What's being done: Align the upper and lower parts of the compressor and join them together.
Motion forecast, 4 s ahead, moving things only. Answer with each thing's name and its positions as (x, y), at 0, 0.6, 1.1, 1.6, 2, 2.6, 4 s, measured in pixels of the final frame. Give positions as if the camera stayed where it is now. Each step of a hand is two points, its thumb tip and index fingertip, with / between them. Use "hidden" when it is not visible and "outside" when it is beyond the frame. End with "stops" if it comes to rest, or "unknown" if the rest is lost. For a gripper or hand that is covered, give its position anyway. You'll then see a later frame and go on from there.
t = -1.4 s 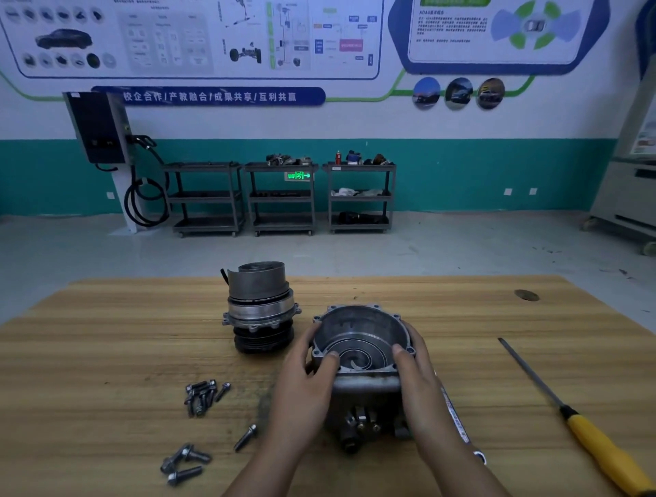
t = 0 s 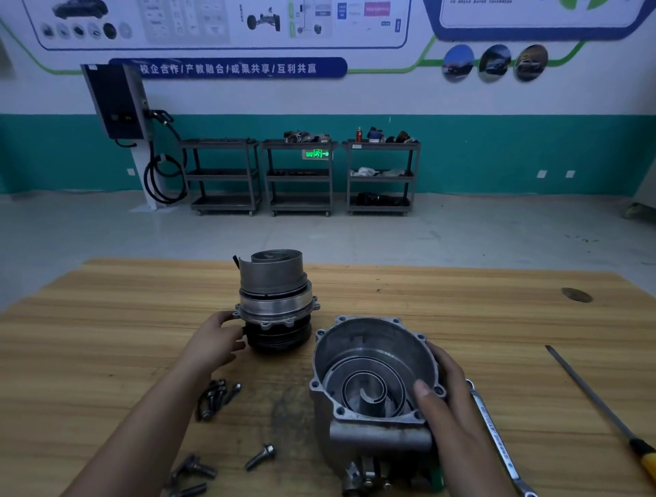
compressor scroll assembly with black pulley: (276, 301) (276, 301) (278, 300) (310, 305) (362, 297) (430, 322) (434, 327)
left hand: (240, 330)/(241, 314) (229, 306)/(236, 307) (239, 303)/(250, 293) (274, 306)/(276, 288) (321, 311)/(321, 296) (338, 290)/(375, 313) (341, 387)/(334, 388)
right hand: (414, 388)/(418, 340) (438, 315)/(395, 315) (353, 272)/(321, 294) (383, 290)/(349, 314) (425, 292)/(384, 313) (483, 313)/(446, 324) (411, 381)/(464, 298)

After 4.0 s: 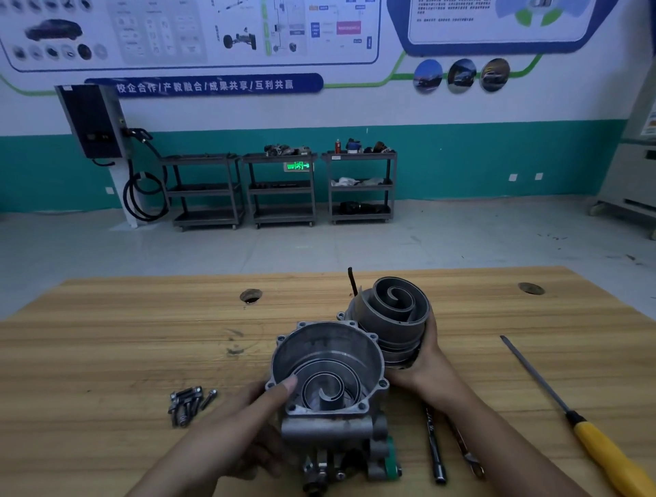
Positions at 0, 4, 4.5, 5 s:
gray compressor housing with green cap: (330, 405) hidden (423, 304) (458, 225)
compressor scroll assembly with black pulley: (391, 323) (371, 449) stops

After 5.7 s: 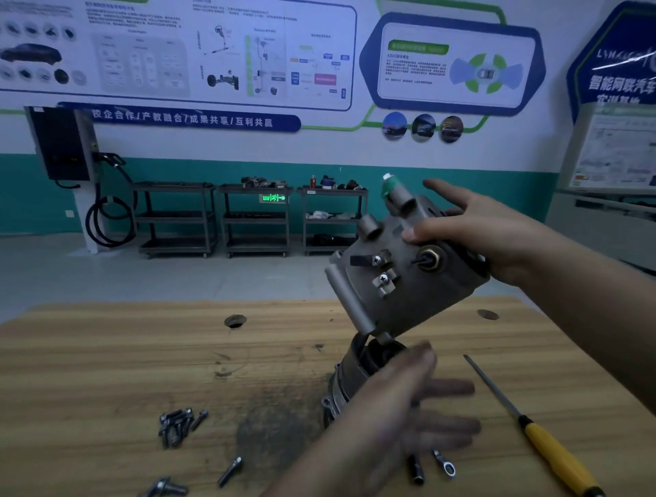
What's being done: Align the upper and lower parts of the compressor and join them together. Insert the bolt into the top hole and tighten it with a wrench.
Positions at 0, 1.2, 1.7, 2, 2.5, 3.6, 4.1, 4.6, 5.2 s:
gray compressor housing with green cap: (408, 268) (404, 357) (388, 372) (386, 377) (389, 380) (354, 383) (360, 381) (375, 391) (384, 391)
silver flange bolt: (231, 471) (231, 471) (231, 471) (231, 471) (231, 471) (231, 471) (231, 471) (236, 467) (430, 404)
left hand: (434, 348)/(447, 352) (401, 436)/(338, 328) (377, 451)/(321, 343) (357, 453)/(342, 382) (362, 449)/(347, 380) (353, 479)/(332, 431) (357, 467)/(338, 442) (235, 456)/(237, 442) (402, 369)/(416, 352)
right hand: (400, 234)/(413, 174) (390, 350)/(363, 270) (375, 367)/(352, 290) (373, 370)/(353, 291) (377, 378)/(349, 297) (337, 418)/(321, 296) (367, 351)/(386, 302) (397, 369)/(416, 321) (412, 376)/(419, 325)

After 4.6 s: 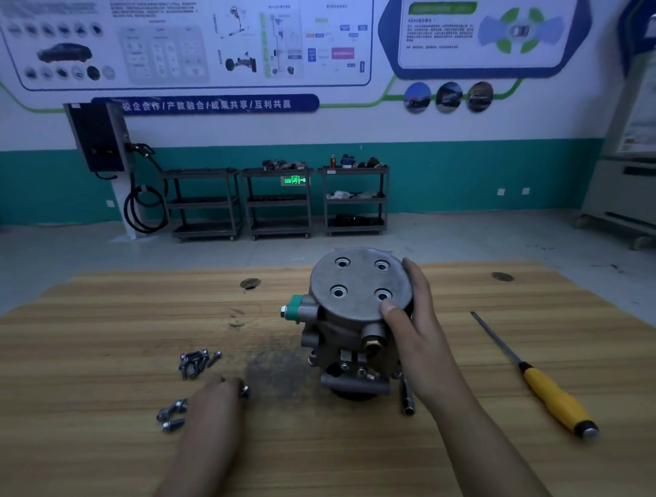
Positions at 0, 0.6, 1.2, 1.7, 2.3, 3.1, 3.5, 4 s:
gray compressor housing with green cap: (359, 318) (366, 316) (374, 320) (371, 321) (357, 318) (363, 316) (359, 315) (369, 317)
silver flange bolt: (243, 391) (367, 276) (396, 285) (396, 289) (392, 283) stops
silver ring wrench: (422, 374) (422, 374) (422, 374) (422, 374) (422, 364) (429, 355) (470, 253) (439, 236)
left hand: (244, 385)/(246, 376) (373, 283)/(379, 259) (391, 286)/(399, 258) (388, 287)/(397, 258) (377, 307)/(353, 295) (368, 336)/(305, 284) (356, 352)/(321, 310) (356, 348)/(326, 296)
right hand: (380, 298)/(399, 255) (392, 301)/(402, 257) (398, 303)/(399, 259) (426, 369)/(427, 364) (423, 376)/(430, 372) (430, 360)/(434, 373) (487, 242)/(488, 246) (460, 188)/(452, 187)

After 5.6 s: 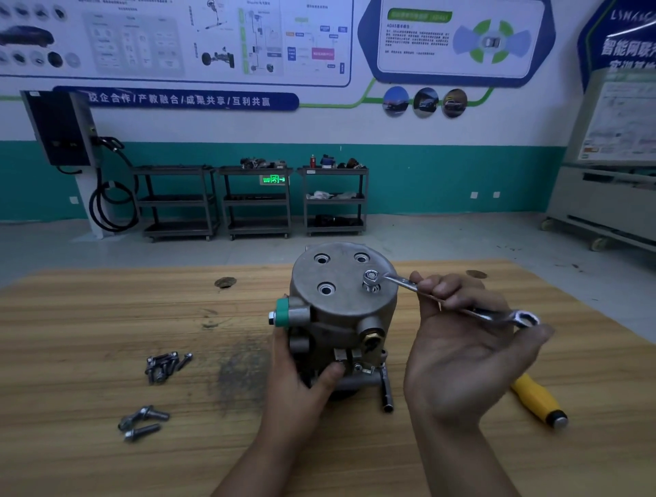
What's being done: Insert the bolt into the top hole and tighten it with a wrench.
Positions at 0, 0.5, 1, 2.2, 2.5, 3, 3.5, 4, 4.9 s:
silver flange bolt: hidden (382, 279) (381, 278) (367, 282) stops
silver ring wrench: hidden (374, 328) (293, 287) (448, 286) (425, 336) (326, 318) (376, 239) (450, 303) (375, 243)
left hand: (346, 358)/(303, 304) (324, 342)/(306, 307) (319, 342)/(317, 323) (312, 339)/(309, 316) (312, 339)/(309, 317) (309, 341)/(314, 334) (316, 339)/(313, 323) (314, 341)/(308, 316) (311, 337)/(310, 322)

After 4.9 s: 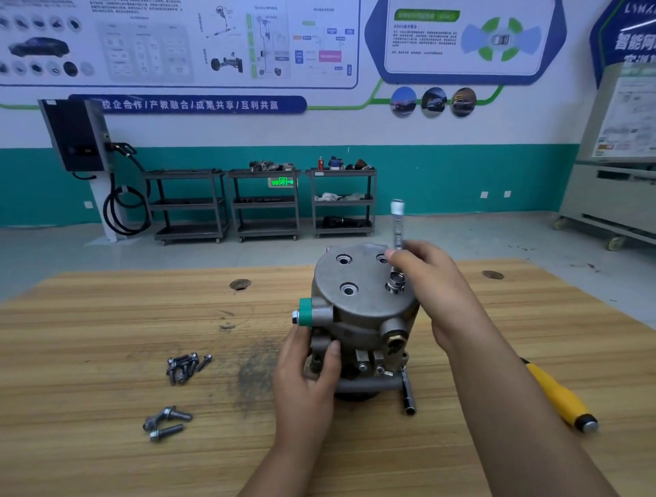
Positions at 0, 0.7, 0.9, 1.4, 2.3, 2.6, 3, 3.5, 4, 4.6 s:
silver ring wrench: (397, 244) (360, 325) (334, 266) (443, 258) (343, 255) (411, 243) (475, 292) (336, 304) (399, 244) (460, 332)
right hand: (384, 247)/(386, 243) (386, 287)/(386, 271) (357, 266)/(378, 268) (409, 257)/(421, 245) (365, 261)/(378, 252) (390, 255)/(396, 241) (429, 280)/(422, 270) (366, 285)/(366, 265) (389, 257)/(389, 249) (413, 293)/(404, 273)

